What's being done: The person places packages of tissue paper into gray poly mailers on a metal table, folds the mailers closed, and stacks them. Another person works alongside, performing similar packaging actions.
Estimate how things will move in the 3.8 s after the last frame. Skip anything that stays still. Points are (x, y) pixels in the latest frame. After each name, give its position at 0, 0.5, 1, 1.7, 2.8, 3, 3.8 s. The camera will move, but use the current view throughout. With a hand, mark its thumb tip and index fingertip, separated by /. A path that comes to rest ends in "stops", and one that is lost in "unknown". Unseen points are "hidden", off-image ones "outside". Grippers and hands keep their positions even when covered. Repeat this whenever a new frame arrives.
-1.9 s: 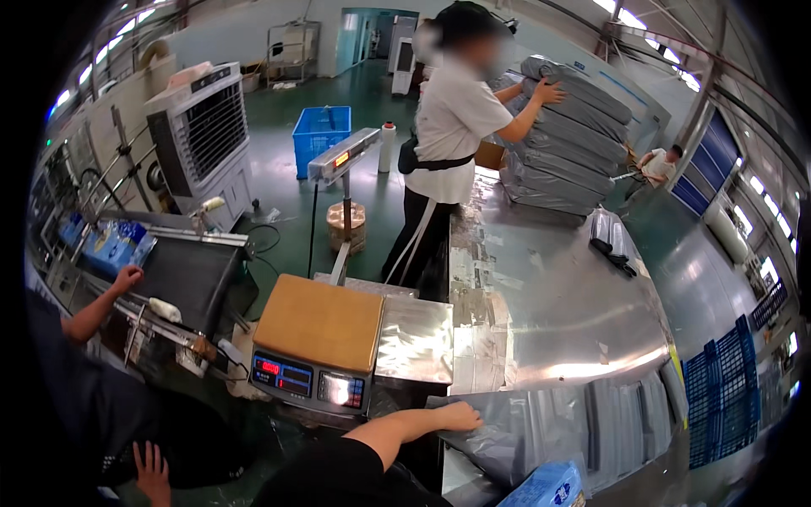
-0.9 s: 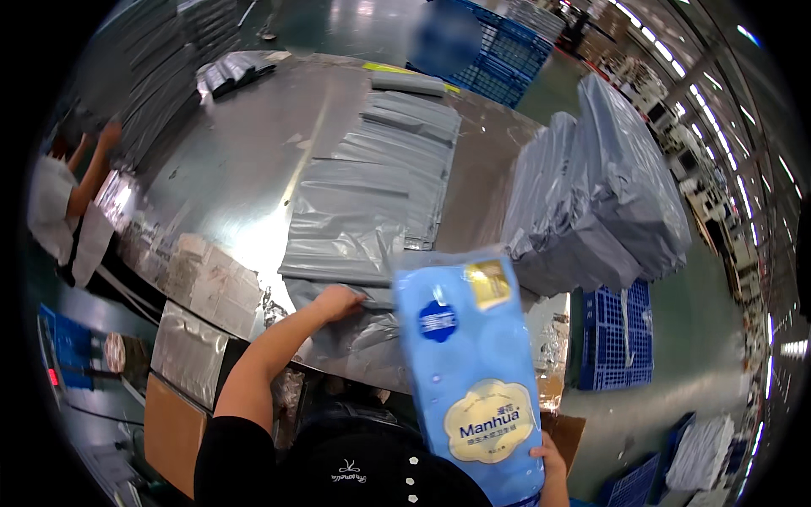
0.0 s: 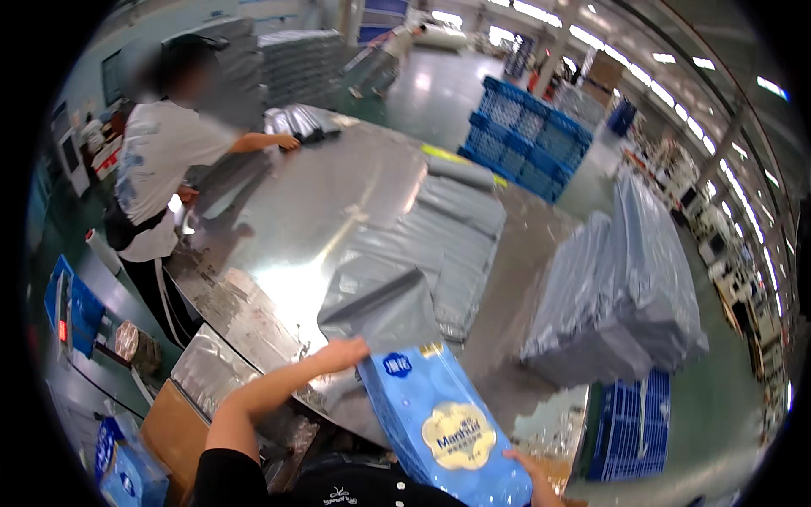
blue tissue pack: hidden hidden hidden (435, 376) (442, 388) (440, 372) (405, 369)
gray poly mailer: (380, 311) (383, 290) (393, 287) (386, 297) (520, 150) (509, 184) (430, 283)
left hand: (360, 359)/(364, 351) (360, 322)/(361, 344) (377, 329)/(363, 342) (373, 326)/(368, 343) (415, 310)/(390, 206) (425, 289)/(393, 195) (371, 371)/(366, 356)

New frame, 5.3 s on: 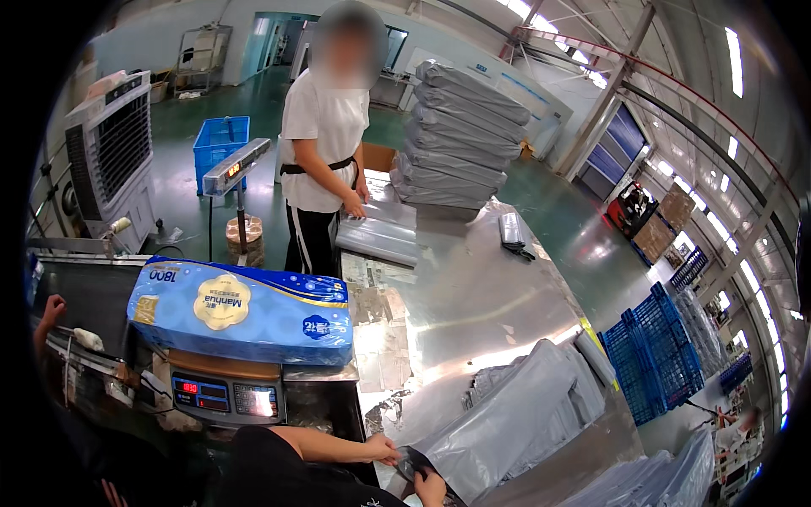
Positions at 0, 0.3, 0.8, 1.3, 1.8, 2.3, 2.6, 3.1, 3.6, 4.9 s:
gray poly mailer: (501, 425) (505, 422) (503, 420) (493, 427) (509, 425) (507, 427) (476, 415) (473, 429) (555, 448) (597, 457)
left hand: (404, 456)/(399, 456) (395, 457)/(398, 455) (393, 457)/(395, 459) (377, 445)/(380, 441) (412, 445)/(415, 445) (396, 458)/(400, 454) (387, 456)/(379, 460) (410, 451)/(403, 439) (487, 473)/(484, 445) (517, 469)/(518, 461)
right hand: (420, 469)/(424, 465) (396, 457)/(402, 453) (397, 453)/(401, 450) outside outside outside (437, 482)/(440, 476) (440, 487)/(443, 475) outside outside

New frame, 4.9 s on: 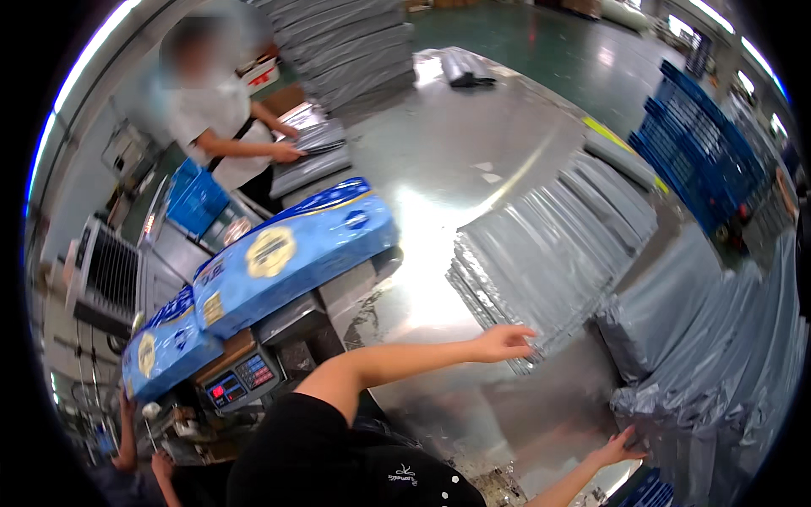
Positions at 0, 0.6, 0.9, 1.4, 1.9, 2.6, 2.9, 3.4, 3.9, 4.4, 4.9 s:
blue tissue pack: (291, 253) (339, 222) (376, 247) (456, 326) (445, 333) (467, 335) (464, 339) (441, 349) (430, 336) (429, 332) (428, 345)
gray poly mailer: hidden hidden hidden hidden hidden hidden hidden (507, 249) (537, 256) (542, 223) (550, 240)
left hand: (526, 349)/(532, 335) (286, 237)/(275, 225) (346, 278)/(349, 261) (382, 376)/(387, 340) (354, 386)/(355, 347) (394, 303)/(386, 270) (412, 349)/(406, 324) (367, 339)/(371, 335) (488, 245)/(488, 241) (471, 230)/(469, 226) (460, 246)/(461, 235)
right hand: (632, 426)/(641, 451) (394, 334)/(404, 325) (389, 317)/(403, 309) (480, 390)/(472, 384) (446, 363)/(456, 357) (468, 375)/(476, 366) (489, 387)/(481, 368) (501, 375)/(523, 367) (513, 281)/(524, 282) (542, 244)/(553, 235) (546, 315)/(557, 312)

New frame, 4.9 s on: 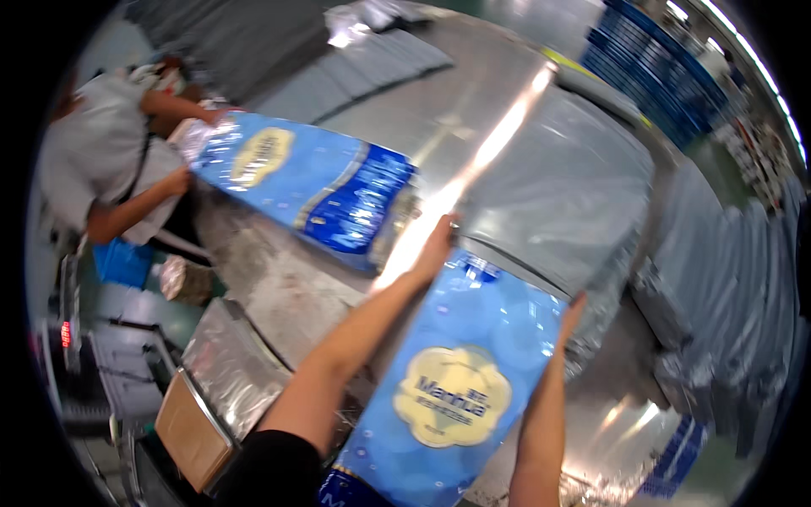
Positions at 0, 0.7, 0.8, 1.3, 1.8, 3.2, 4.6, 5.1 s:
blue tissue pack: (444, 380) (439, 469) (425, 483) hidden hidden hidden hidden hidden
gray poly mailer: (545, 209) (490, 331) (478, 347) (422, 311) (418, 316) (443, 344) (455, 319) (462, 293)
left hand: (443, 247)/(440, 232) (411, 451)/(416, 445) (409, 478)/(413, 471) (411, 437)/(413, 433) (422, 472)/(420, 462) (385, 454)/(390, 452) (369, 451)/(363, 448) (397, 399)/(393, 380)
right hand: (554, 292)/(563, 285) (487, 387)/(485, 375) (466, 402)/(463, 389) (416, 445)/(414, 430) (406, 461)/(407, 446) (405, 506)/(403, 491) (519, 462)/(522, 458) (511, 416)/(503, 392)

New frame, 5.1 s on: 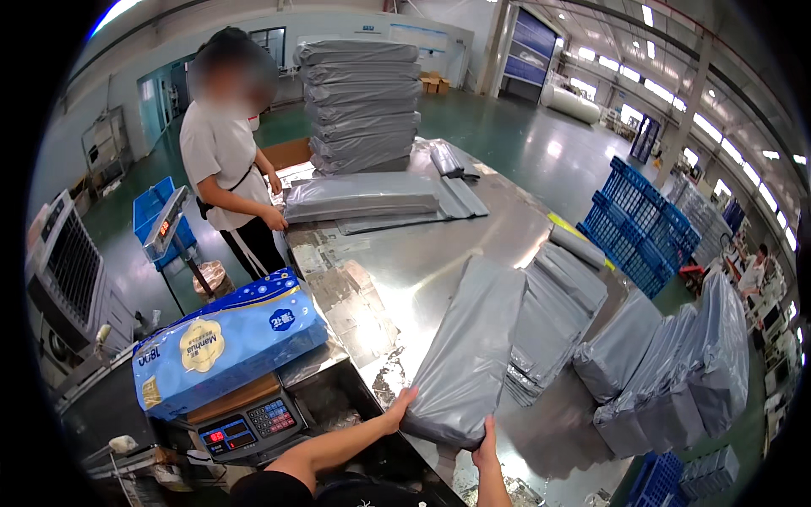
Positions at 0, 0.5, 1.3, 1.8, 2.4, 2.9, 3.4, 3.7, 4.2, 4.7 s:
gray poly mailer: (469, 352) (523, 326) (627, 340) stops
blue tissue pack: (226, 342) (226, 342) (226, 342) (270, 377) (467, 335) (479, 387) (482, 370) (479, 362) (469, 371) (469, 371)
gray poly mailer: hidden hidden hidden hidden hidden (524, 304) (527, 312) (524, 313) (540, 294) (536, 299)
left hand: (417, 390)/(409, 389) (483, 376)/(481, 354) (286, 352)/(282, 344) (245, 341)/(236, 326) (464, 298)/(445, 298) (494, 318)/(498, 313) (501, 304)/(506, 303) (499, 316)/(499, 313) (498, 287)/(498, 283) (475, 308)/(480, 303)
right hand: (490, 418)/(485, 411) (552, 415)/(563, 395) (459, 420)/(459, 417) (330, 423)/(335, 419) (493, 355)/(529, 348) (550, 357)/(570, 353) (534, 335)/(537, 336) (531, 334)/(533, 338) (506, 291)/(515, 285) (546, 344)/(556, 336)

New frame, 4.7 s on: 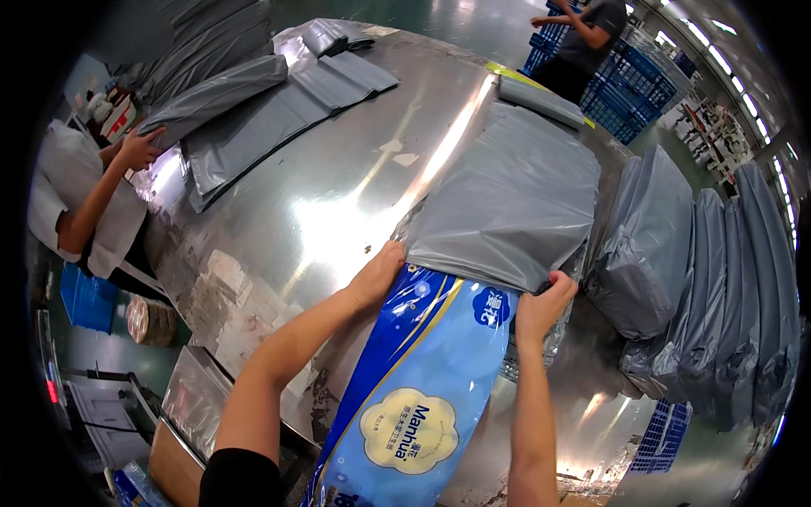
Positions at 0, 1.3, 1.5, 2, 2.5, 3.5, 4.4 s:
gray poly mailer: (507, 215) (540, 193) (498, 217) (476, 284) (428, 357) (458, 321) (436, 318)
left hand: (404, 260)/(409, 249) (447, 267)/(447, 254) (432, 290)/(433, 279) (370, 393)/(370, 387) (327, 479)/(323, 478) (367, 462)/(362, 460) (352, 451)/(357, 448)
right hand: (539, 288)/(554, 274) (556, 315)/(559, 322) (531, 317)/(525, 318) (488, 430)/(491, 420) (444, 497)/(445, 490) (398, 444)/(406, 442) (345, 454)/(347, 444)

